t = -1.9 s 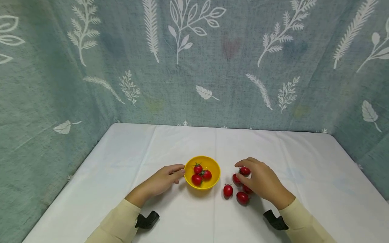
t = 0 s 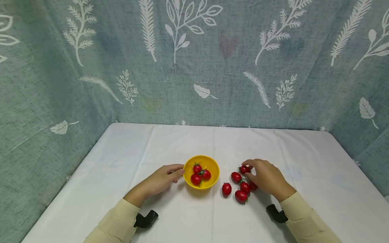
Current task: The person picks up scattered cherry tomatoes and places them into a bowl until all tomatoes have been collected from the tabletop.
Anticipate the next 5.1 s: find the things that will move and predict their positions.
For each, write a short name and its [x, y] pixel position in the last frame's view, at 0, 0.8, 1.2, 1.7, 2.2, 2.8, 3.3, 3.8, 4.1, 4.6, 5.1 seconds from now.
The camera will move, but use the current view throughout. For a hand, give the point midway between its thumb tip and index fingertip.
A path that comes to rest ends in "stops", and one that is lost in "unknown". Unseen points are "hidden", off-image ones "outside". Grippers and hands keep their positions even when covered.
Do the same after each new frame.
red cherry tomato: [245, 169] [245, 165] [242, 163] [235, 165] [228, 170] [218, 175] [210, 176] [205, 172] stops
right hand: [236, 171] [236, 167] [234, 165] [227, 167] [220, 171] [209, 177] [200, 176] [195, 172] stops

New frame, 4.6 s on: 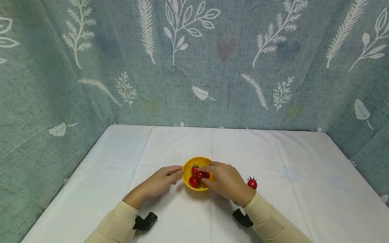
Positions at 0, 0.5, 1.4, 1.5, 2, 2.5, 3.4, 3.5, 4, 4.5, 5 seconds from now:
red cherry tomato: [235, 178] [235, 178] [235, 178] [235, 178] [235, 178] [235, 178] [235, 178] [235, 177] [234, 176] [233, 173] [229, 170]
right hand: [192, 176] [193, 176] [200, 174] [202, 173] [210, 172] [220, 172] [226, 177] [225, 177] [225, 177] [224, 174] [221, 173]

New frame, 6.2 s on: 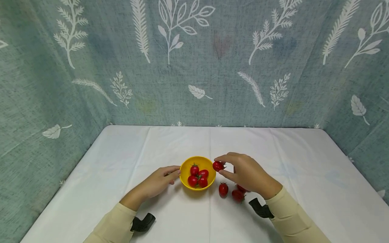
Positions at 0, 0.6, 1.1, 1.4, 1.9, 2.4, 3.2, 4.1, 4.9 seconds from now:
red cherry tomato: [218, 166] [212, 168] [207, 171] [205, 173] stops
right hand: [210, 168] [204, 170] [199, 173] [197, 174] stops

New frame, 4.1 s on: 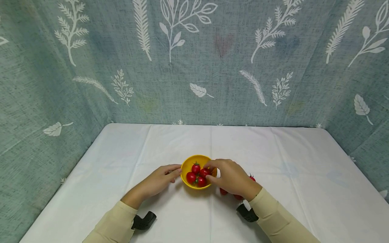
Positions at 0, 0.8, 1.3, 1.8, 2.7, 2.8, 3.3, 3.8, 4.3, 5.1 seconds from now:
right hand: [198, 174] [198, 175] [199, 173] [206, 171] [215, 180] [215, 181] [214, 187] stops

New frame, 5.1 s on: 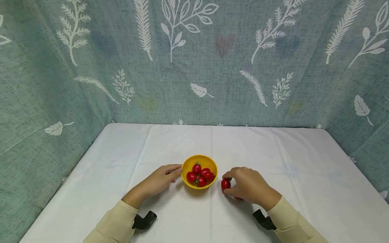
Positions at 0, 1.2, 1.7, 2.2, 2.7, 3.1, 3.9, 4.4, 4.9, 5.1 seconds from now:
red cherry tomato: [226, 184] [227, 177] [226, 173] [221, 172] [214, 172] [210, 171] [208, 171] [209, 171] stops
right hand: [217, 186] [218, 177] [218, 173] [211, 172] [205, 172] [201, 172] [198, 172] [200, 173] [204, 173] [208, 174]

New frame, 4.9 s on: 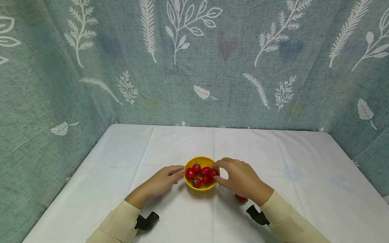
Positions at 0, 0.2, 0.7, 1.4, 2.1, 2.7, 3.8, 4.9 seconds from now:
red cherry tomato: [241, 198] [241, 198] [241, 198] [241, 198] [242, 197] [238, 194] [211, 172] [206, 173]
right hand: [206, 174] [210, 175] [222, 184] [230, 198] [232, 199] [227, 197] [202, 173] [196, 175]

